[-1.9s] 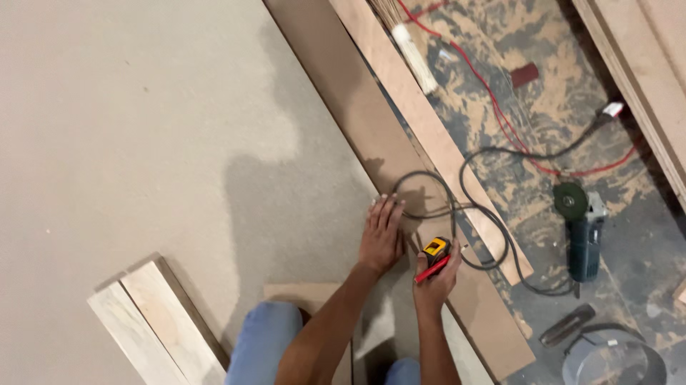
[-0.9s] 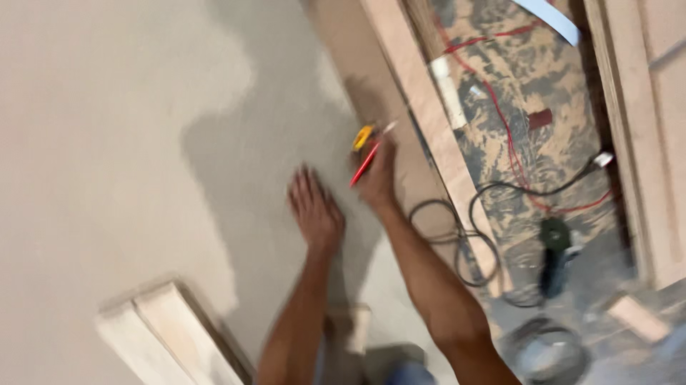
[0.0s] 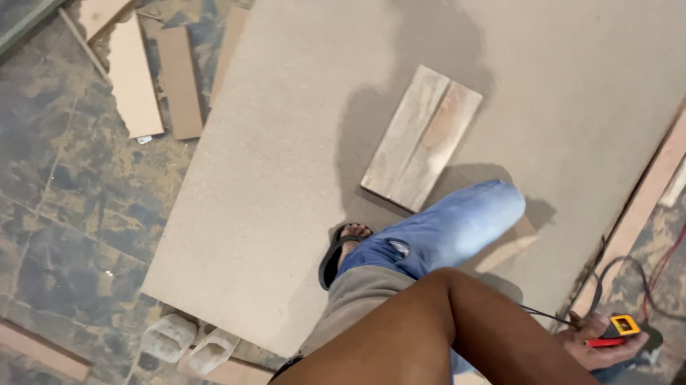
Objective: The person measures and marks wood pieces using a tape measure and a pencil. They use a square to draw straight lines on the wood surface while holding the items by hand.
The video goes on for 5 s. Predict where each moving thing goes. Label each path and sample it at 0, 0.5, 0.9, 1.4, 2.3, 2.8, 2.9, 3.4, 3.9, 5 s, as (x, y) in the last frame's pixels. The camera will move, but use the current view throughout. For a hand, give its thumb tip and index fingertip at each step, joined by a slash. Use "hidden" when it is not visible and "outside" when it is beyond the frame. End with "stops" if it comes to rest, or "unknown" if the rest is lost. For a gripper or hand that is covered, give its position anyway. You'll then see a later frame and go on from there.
yellow and black tape measure: (622, 326) (580, 291) (578, 183) (475, 166) (339, 124) (339, 126) (339, 130) (344, 133) hidden (667, 335)
red pencil: (607, 342) (572, 311) (587, 201) (497, 177) (367, 140) (367, 140) (367, 141) (368, 142) (441, 149) (619, 340)
narrow brown MDF strip: (179, 82) (179, 82) (179, 82) (179, 82) (179, 82) (178, 111) (176, 109) (171, 137) (362, 49) outside
left hand: (592, 305)/(647, 319) (546, 254)/(568, 253) (426, 178)/(479, 171) (292, 158)/(283, 168) (284, 146)/(251, 134) (261, 158)/(209, 154) (256, 162)/(209, 152) (229, 159)/(220, 156) (337, 138)/(303, 87) (624, 253)/outside
right hand: (612, 319)/(651, 331) (562, 288)/(605, 277) (564, 174)/(607, 141) (481, 167)/(492, 151) (346, 144)/(359, 109) (349, 142)/(363, 110) (347, 145)/(361, 114) (352, 145)/(366, 113) (436, 156)/(447, 120) (636, 328)/(652, 319)

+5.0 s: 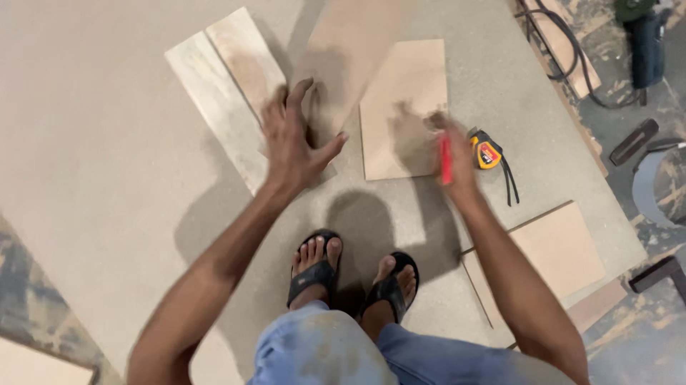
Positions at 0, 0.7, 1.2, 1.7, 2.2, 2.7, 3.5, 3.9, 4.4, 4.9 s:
yellow and black tape measure: (486, 152) (486, 152) (486, 152) (486, 152) (486, 152) (486, 152) (468, 213) (462, 197) (395, 219) (347, 194)
red pencil: (445, 155) (312, 137) (291, 115) (290, 120) (352, 141) (358, 187) (474, 228) (468, 213) (408, 235) (440, 220)
narrow brown MDF strip: (343, 59) (236, 78) (226, 85) (224, 90) (270, 105) (295, 131) (368, 136) stops
wide light MDF panel: (405, 110) (405, 110) (405, 110) (405, 110) (405, 110) (405, 110) (405, 110) (413, 162) (427, 159) (427, 159)
pair of pale wooden planks: (241, 96) (241, 96) (241, 96) (241, 96) (194, 156) (165, 161) (240, 165) stops
left hand: (343, 141)/(305, 79) (280, 106)/(289, 94) (262, 88)/(276, 80) (259, 92)/(273, 83) (277, 161)/(247, 139) (243, 172)/(193, 145) (308, 220)/(305, 189) (352, 213)/(366, 187) (389, 225)/(386, 218) (339, 211)/(337, 194)
right hand: (438, 137)/(436, 117) (285, 130)/(302, 96) (263, 109)/(275, 73) (264, 115)/(276, 74) (318, 129)/(329, 116) (331, 170)/(349, 160) (452, 229)/(474, 204) (440, 210)/(472, 187) (393, 225)/(392, 217) (431, 213)/(432, 209)

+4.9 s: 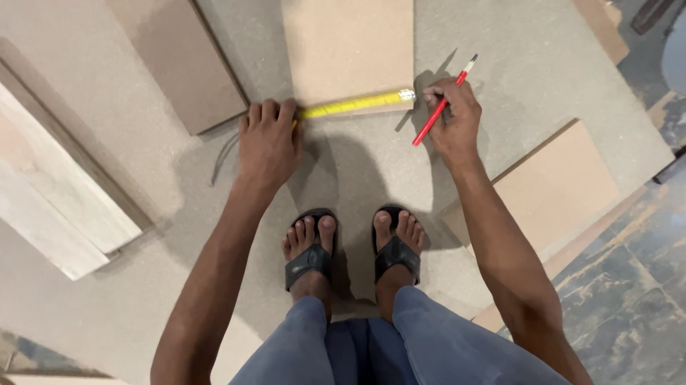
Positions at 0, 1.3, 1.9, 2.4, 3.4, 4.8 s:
red pencil: (444, 102) (425, 106) (421, 109) (447, 127) (442, 121) (439, 119)
right hand: (430, 93)/(430, 88) (410, 104)/(409, 97) (409, 104)/(405, 99) (431, 107)/(424, 88) (407, 116)/(406, 110) (407, 115)/(404, 111)

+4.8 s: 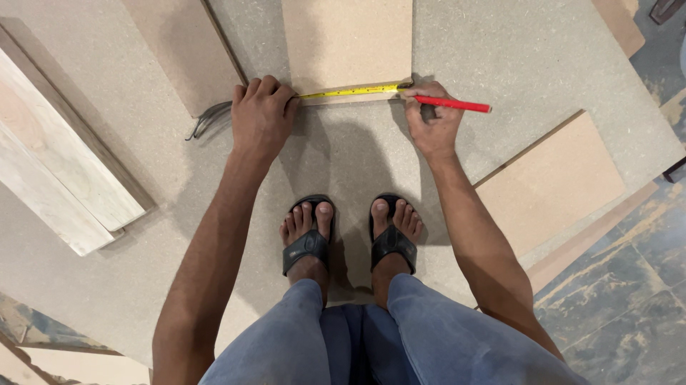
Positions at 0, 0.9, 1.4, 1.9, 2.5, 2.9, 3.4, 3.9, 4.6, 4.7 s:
yellow and black tape measure: (275, 101) (295, 153) (283, 15) (277, 16) (275, 21) stops
red pencil: (444, 103) (437, 158) (441, 23) (462, 22) (452, 11) (453, 11) (454, 8) (454, 5) (457, 11) (468, 4)
left hand: (295, 100)/(289, 96) (312, 150)/(306, 145) (302, 16)/outside (298, 3)/outside (297, 9)/(290, 9) stops
right hand: (410, 98)/(408, 94) (422, 133)/(422, 129) outside outside (417, 11)/outside (416, 10)/outside (416, 8)/outside (415, 8)/outside (419, 17)/(410, 12) (425, 14)/(416, 12)

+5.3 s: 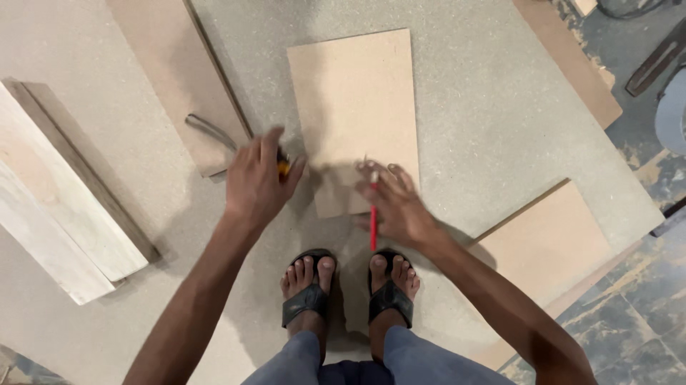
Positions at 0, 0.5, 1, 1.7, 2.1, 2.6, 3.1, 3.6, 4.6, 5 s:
yellow and black tape measure: (279, 168) (231, 204) (217, 205) stops
red pencil: (374, 214) (362, 163) (418, 143) (415, 137) (422, 138) (412, 146) (408, 141) (408, 142) (413, 148) (396, 179)
narrow brown MDF strip: (179, 75) (179, 75) (179, 75) (179, 75) (179, 75) (179, 75) (179, 75) (179, 75) (203, 76) (260, 79)
wide light MDF panel: (356, 123) (343, 77) (341, 62) (344, 71) (345, 72) (341, 70) (340, 71) (339, 72) (337, 60) (337, 60)
left hand: (303, 162)/(278, 132) (249, 200)/(228, 184) (331, 165)/(301, 115) (336, 158)/(304, 107) (330, 148)/(305, 107) (324, 152)/(299, 114) (321, 148)/(297, 112) (321, 148)/(298, 112) (242, 81)/(162, 57) (295, 95)/(223, 52)
right hand: (363, 208)/(361, 182) (347, 170)/(348, 133) (414, 125)/(413, 103) (414, 117)/(411, 100) (418, 116)/(411, 110) (414, 125)/(405, 115) (409, 126)/(402, 110) (408, 126)/(401, 111) (409, 127)/(409, 117) (381, 145)/(379, 129)

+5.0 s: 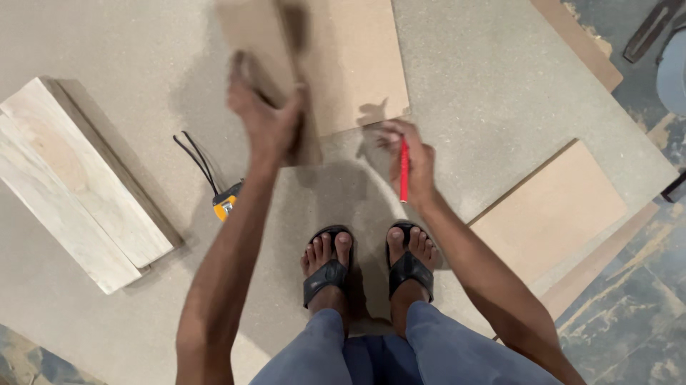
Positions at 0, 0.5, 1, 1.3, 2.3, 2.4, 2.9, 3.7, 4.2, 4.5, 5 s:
red pencil: (404, 166) (403, 152) (412, 151) (414, 152) (415, 157) (415, 158) (415, 154) (418, 153) (421, 152) stops
narrow brown MDF strip: (268, 75) (364, 20) outside outside outside (376, 0) outside (353, 4) (355, 5) (356, 1) outside
left hand: (302, 90)/(233, 53) (380, 78)/(329, 47) (324, 63)/(314, 25) (322, 67)/(320, 32) (318, 62)/(317, 29) (317, 62)/(316, 29) (317, 64)/(315, 30) stops
right hand: (387, 133)/(384, 118) (385, 137)/(393, 122) (396, 131)/(403, 116) (398, 131)/(400, 117) (399, 137)/(398, 129) (398, 137)/(398, 128) (398, 135)/(398, 126) (397, 139)/(401, 131) (397, 139)/(402, 131) (397, 137)/(401, 129) (401, 135)/(403, 124)

